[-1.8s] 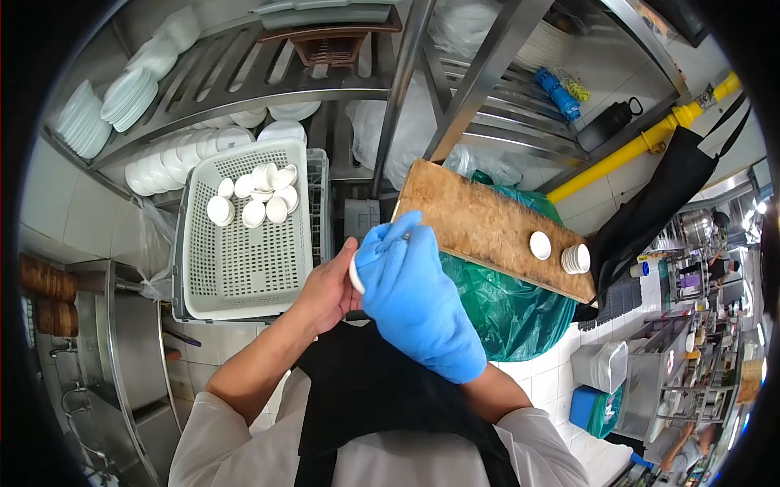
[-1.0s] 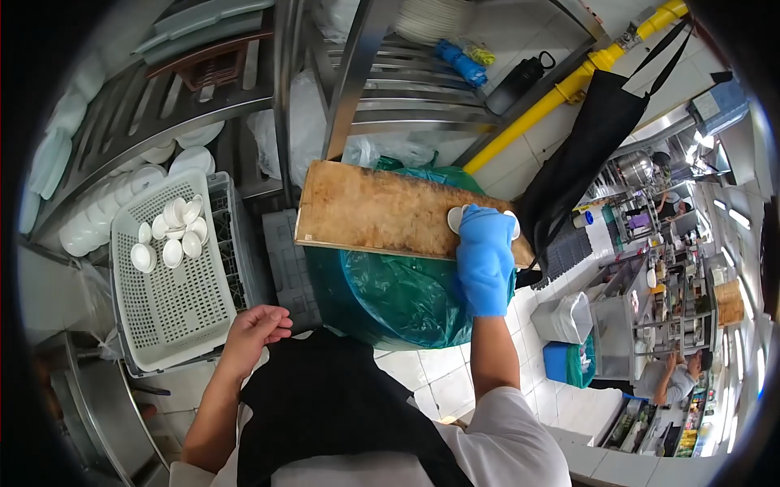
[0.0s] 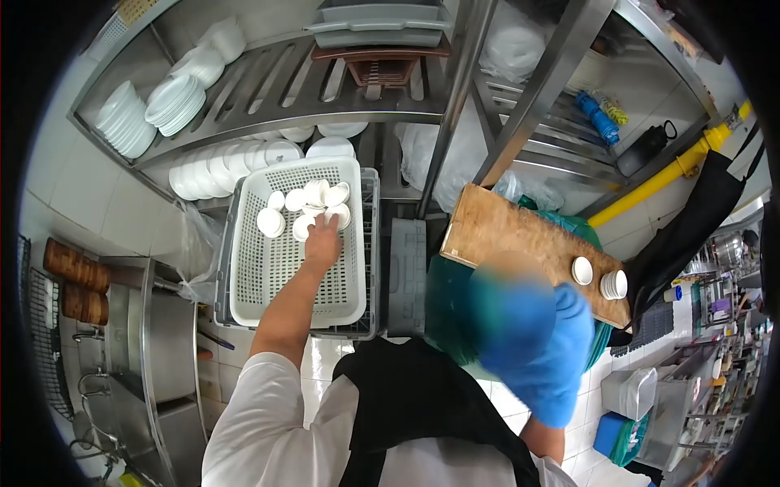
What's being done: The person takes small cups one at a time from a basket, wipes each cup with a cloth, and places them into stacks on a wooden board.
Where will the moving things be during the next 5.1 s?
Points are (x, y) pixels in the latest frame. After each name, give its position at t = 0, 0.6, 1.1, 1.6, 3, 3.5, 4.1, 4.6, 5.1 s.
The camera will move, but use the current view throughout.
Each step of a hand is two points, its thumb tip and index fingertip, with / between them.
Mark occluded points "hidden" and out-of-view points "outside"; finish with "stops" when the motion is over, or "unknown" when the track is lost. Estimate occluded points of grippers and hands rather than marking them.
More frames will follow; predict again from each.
blue cloth: (542, 347) (476, 349) (411, 315) (423, 313) (460, 304) (464, 309) (537, 326) (594, 303) (601, 319)
small white cup: (316, 220) (319, 270) (344, 276) (371, 270) (420, 289) (423, 266) (504, 282) (586, 268) (583, 269)
left hand: (338, 241)/(333, 218) (310, 271)/(308, 260) (348, 286)/(352, 261) (369, 280)/(363, 251) (422, 298)/(426, 296) (422, 285)/(409, 252) (434, 288)/(451, 306) (424, 301)/(435, 308) (386, 292)/(385, 283)
right hand: (525, 319)/(536, 303) (458, 335)/(467, 299) (377, 306)/(370, 286) (383, 275)/(396, 274) (423, 295)/(436, 266) (433, 290)/(443, 273) (511, 305)/(519, 290) (595, 276)/(595, 275) (610, 272)/(609, 268)

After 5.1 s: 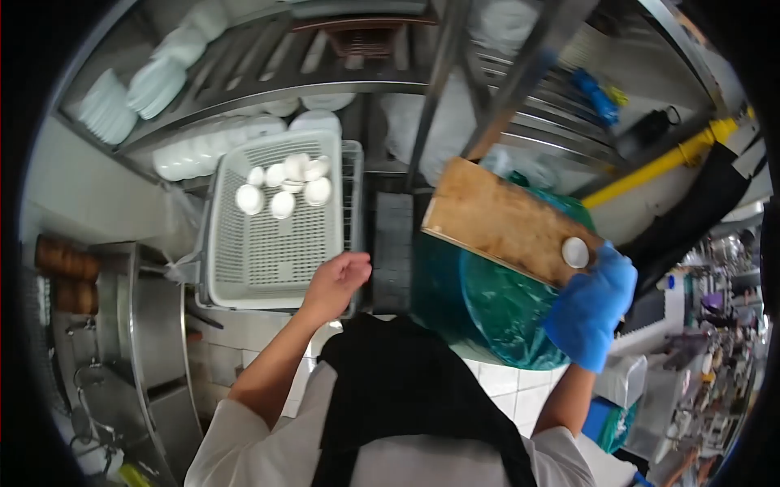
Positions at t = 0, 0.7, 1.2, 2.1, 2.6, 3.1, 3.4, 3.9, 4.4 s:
blue cloth: (591, 307) (470, 339) (452, 336) (431, 286) (433, 296) (442, 302) (517, 319) (584, 292) (583, 296)
small white cup: (283, 206) (283, 223) (289, 240) (340, 239) (390, 239) (384, 264) (490, 266) (577, 251) (574, 251)
left hand: (362, 270)/(363, 261) (288, 236)/(287, 233) (284, 235)/(285, 237) (386, 274)/(395, 271) (391, 264)/(374, 223) (372, 232)/(408, 262) (390, 268)/(402, 303) (388, 281)/(396, 291) (376, 288)/(380, 294)
right hand: (603, 258)/(602, 254) (436, 339)/(443, 293) (428, 336)/(433, 287) (403, 263)/(409, 250) (405, 269)/(413, 247) (417, 276)/(419, 266) (485, 298)/(507, 283) (584, 258)/(585, 259) (580, 259)/(582, 256)

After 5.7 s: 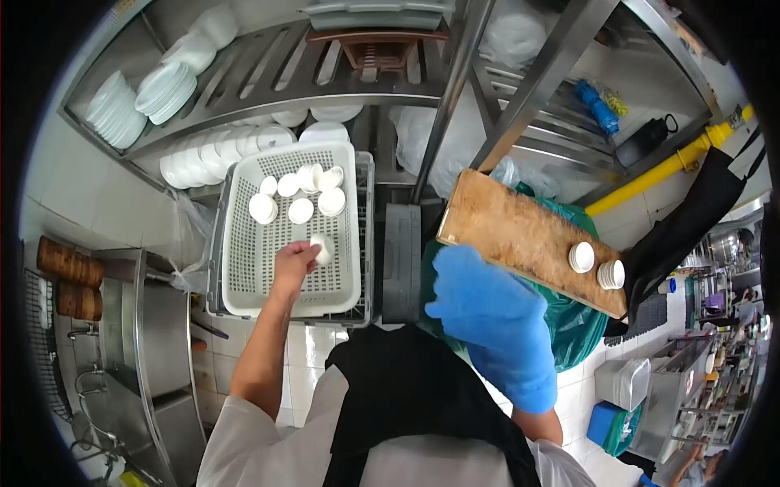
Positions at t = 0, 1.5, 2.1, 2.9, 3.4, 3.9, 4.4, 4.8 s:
blue cloth: (497, 323) (463, 309) (593, 310) (624, 362) (588, 407) (594, 395) (576, 381) (539, 337)
small white cup: (321, 250) (409, 275) (595, 257) (629, 271) (605, 272) (593, 267) (582, 257) (582, 257)
left hand: (317, 246)/(318, 249) (396, 249)/(426, 274) (393, 287)/(403, 300) (539, 300)/(547, 272) (581, 283)/(596, 258) (585, 281)/(592, 256) (558, 286)/(566, 252) (347, 223)/(343, 219)
right hand: (459, 315)/(463, 278) (432, 284)/(438, 260) (598, 269)/(608, 268) (620, 334)/(624, 329) (591, 376)/(589, 382) (589, 373)/(596, 379) (557, 368)/(570, 343) (526, 329)/(526, 305)

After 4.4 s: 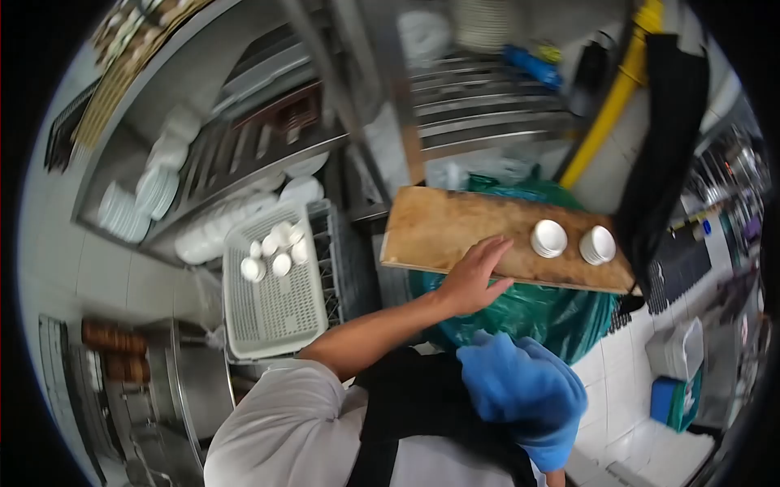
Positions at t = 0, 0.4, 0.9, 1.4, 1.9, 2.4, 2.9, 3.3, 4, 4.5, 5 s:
blue cloth: (524, 392) (410, 351) (358, 351) (337, 332) (370, 313) (383, 311) (395, 318) (426, 333) (562, 280) (558, 284) (519, 320)
small white cup: (282, 264) (282, 264) (282, 266) (288, 283) (313, 280) (359, 286) (362, 274) (383, 303) (542, 235) stops
left hand: (508, 280)/(507, 240) (305, 268)/(302, 266) (284, 281)/(284, 275) (275, 281)/(281, 282) (290, 277)/(294, 280) (349, 302)/(355, 283) (345, 278)/(366, 262) (366, 284)/(401, 315) (372, 320)/(387, 326) (371, 329)/(382, 330) (269, 273)/(259, 268)
right hand: (500, 378)/(504, 349) (399, 343)/(393, 319) (345, 341)/(340, 320) (327, 328)/(325, 297) (357, 295)/(344, 267) (352, 303)/(359, 273) (379, 300)/(370, 272) (404, 311)/(405, 296) (555, 244)/(550, 234) (543, 236)/(540, 232) (523, 251)/(534, 241)

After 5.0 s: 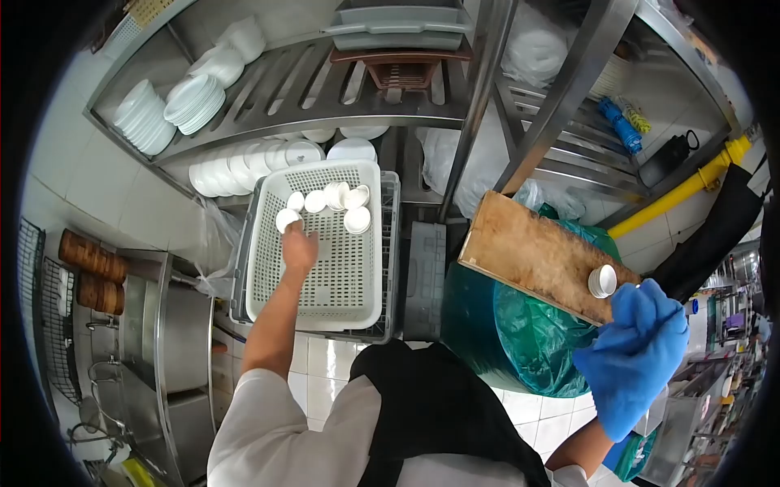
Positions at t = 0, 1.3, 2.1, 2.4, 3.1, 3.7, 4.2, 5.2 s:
blue cloth: (634, 351) (510, 340) (518, 320) (513, 325) (535, 346) (624, 321) (618, 394) (598, 433)
small white cup: (289, 220) (332, 244) (476, 291) (480, 275) (475, 304) (611, 280) (624, 288) (606, 289)
left hand: (314, 233)/(302, 224) (316, 237)/(321, 240) (480, 303)/(482, 279) (485, 301)/(475, 259) (474, 292)/(484, 328) (480, 323)/(482, 326) (595, 309)/(617, 269) (592, 293)/(616, 277)
right hand: (655, 304)/(654, 297) (480, 311)/(472, 290) (497, 286)/(513, 278) (491, 293)/(504, 280) (519, 321)/(528, 309) (627, 291)/(632, 284) (622, 363)/(626, 368) (600, 416)/(603, 408)

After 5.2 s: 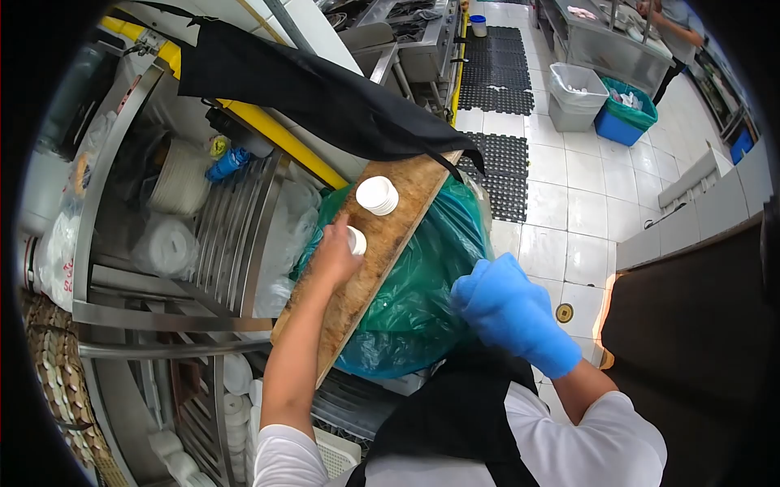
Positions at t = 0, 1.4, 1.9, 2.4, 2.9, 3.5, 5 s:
blue cloth: (512, 310) (367, 410) (320, 446) (322, 463) (319, 462) (307, 448) (294, 432)
small white cup: (292, 467) (292, 467) (289, 468) (292, 464) (307, 464) (298, 457) (264, 440)
left hand: (358, 258)/(346, 221) (315, 360)/(288, 348) (296, 461)/(295, 463) (298, 458)/(299, 461) (308, 463)/(310, 463) (294, 460)/(299, 459) (281, 445)/(264, 426)
right hand: (484, 308)/(473, 302) (354, 422)/(324, 403) (302, 445)/(307, 435) (306, 462)/(311, 451) (307, 464)/(307, 452) (305, 455)/(302, 440) (285, 434)/(271, 427)

